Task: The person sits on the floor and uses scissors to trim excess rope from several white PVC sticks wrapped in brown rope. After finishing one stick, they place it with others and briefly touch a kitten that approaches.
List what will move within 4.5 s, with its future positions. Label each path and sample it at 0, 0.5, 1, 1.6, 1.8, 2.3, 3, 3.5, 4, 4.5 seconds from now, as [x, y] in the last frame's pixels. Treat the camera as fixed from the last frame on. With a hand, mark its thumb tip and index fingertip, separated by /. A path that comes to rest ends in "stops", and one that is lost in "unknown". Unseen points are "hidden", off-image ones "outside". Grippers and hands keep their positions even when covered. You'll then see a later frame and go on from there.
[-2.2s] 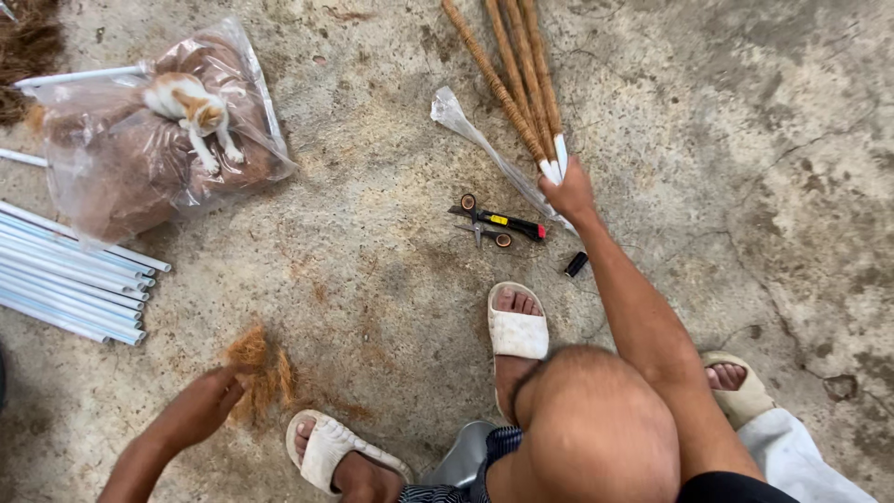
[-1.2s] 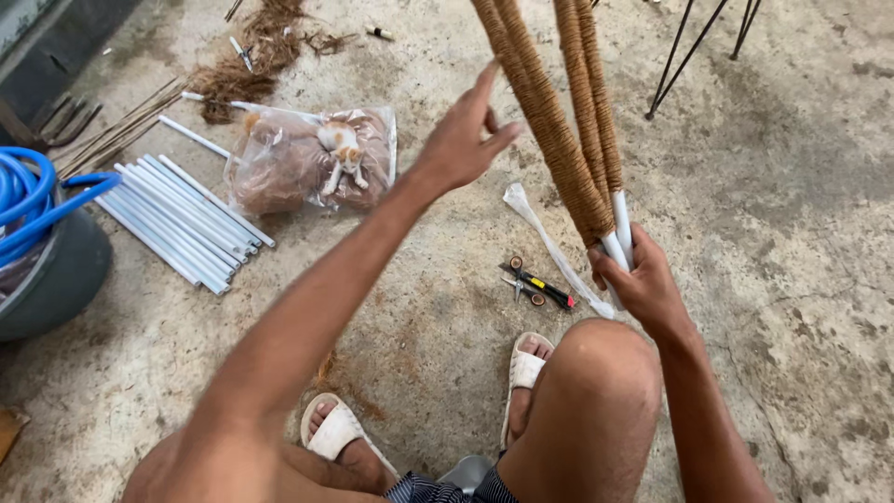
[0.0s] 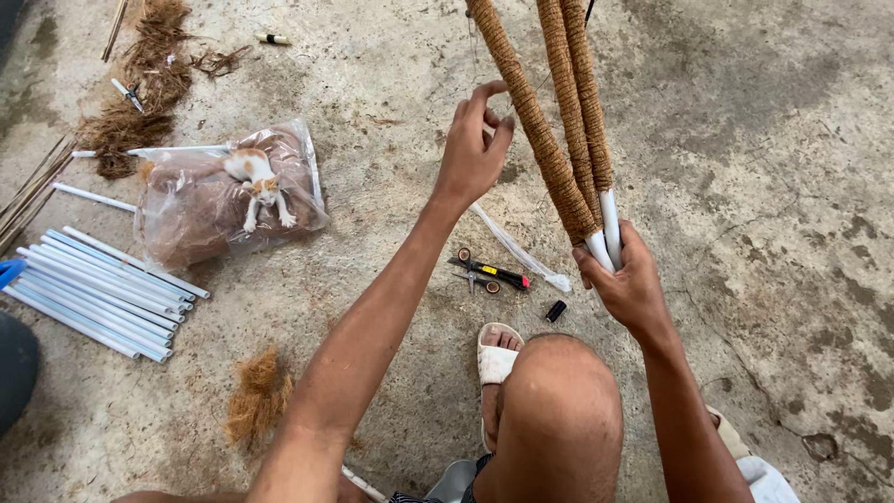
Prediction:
bundle of rope-wrapped PVC sticks: [559, 119] [574, 130] [569, 146] [525, 171] [436, 193] [365, 242] [416, 252] [443, 251] [453, 239] [459, 239]
small scissors: [474, 275] [474, 275] [474, 275] [474, 275] [474, 275] [474, 275] [529, 257] [547, 270] stops
black, yellow and red utility knife: [494, 272] [494, 272] [494, 272] [494, 272] [494, 272] [494, 272] [550, 280] [565, 285] stops
left hand: [508, 122]/[503, 83] [428, 93]/[430, 99] [446, 41]/[456, 61] [489, 245]/[499, 251] [468, 273]/[466, 260] [422, 308]/[396, 291] [454, 299]/[419, 281] [455, 294]/[441, 275] [349, 261]/[344, 237] [310, 361]/[324, 349]
right hand: [579, 253]/[596, 239] [594, 264]/[606, 237] [602, 294]/[611, 265] [552, 290]/[556, 269] [468, 307]/[476, 292] [468, 321]/[459, 291] [520, 269]/[519, 243] [507, 319]/[504, 293] [471, 354]/[459, 335] [457, 306]/[461, 290]

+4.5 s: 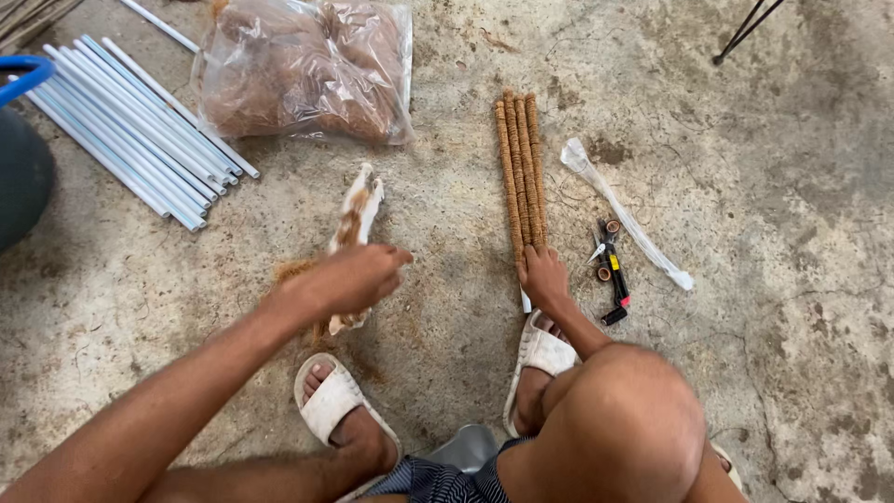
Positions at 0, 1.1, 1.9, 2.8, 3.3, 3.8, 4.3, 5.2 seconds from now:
left hand: [401, 275]/[410, 267] [403, 289]/[415, 274] [286, 286]/[283, 273] [276, 313]/[276, 303] [290, 308]/[295, 289] [287, 296]/[292, 280] [279, 285]/[280, 270] [284, 271]/[287, 259]
right hand: [518, 263]/[526, 249] [613, 145]/[629, 133] [594, 282]/[587, 274] [610, 276]/[607, 265] [593, 279]/[593, 273] [598, 270]/[598, 264] [586, 265]/[591, 263] [586, 264]/[595, 265]

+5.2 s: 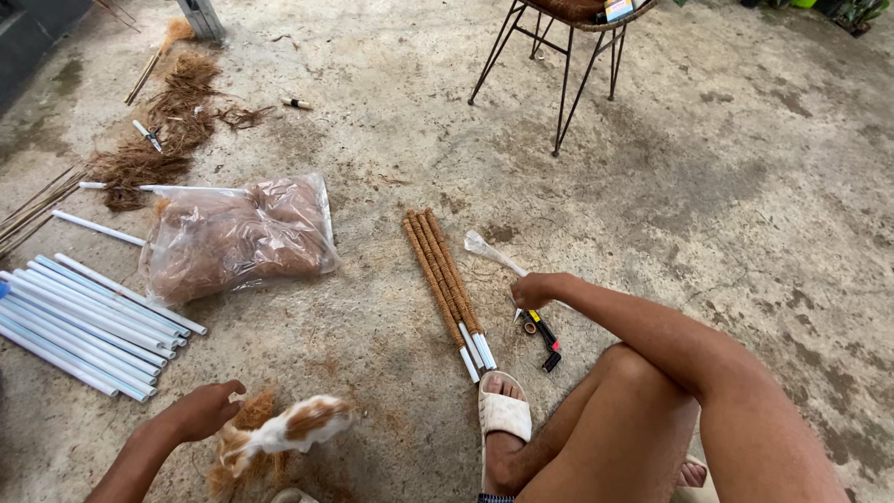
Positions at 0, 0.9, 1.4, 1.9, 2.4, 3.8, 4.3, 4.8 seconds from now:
left hand: [243, 404]/[244, 395] [244, 402]/[246, 389] [244, 400]/[245, 388] [243, 401]/[244, 388] [248, 385]/[256, 358] [296, 436]/[302, 430] outside outside
right hand: [510, 308]/[519, 309] [507, 311]/[511, 308] [513, 310]/[516, 307] [512, 305]/[514, 303] [509, 305]/[512, 303] [555, 337]/[539, 318] unknown

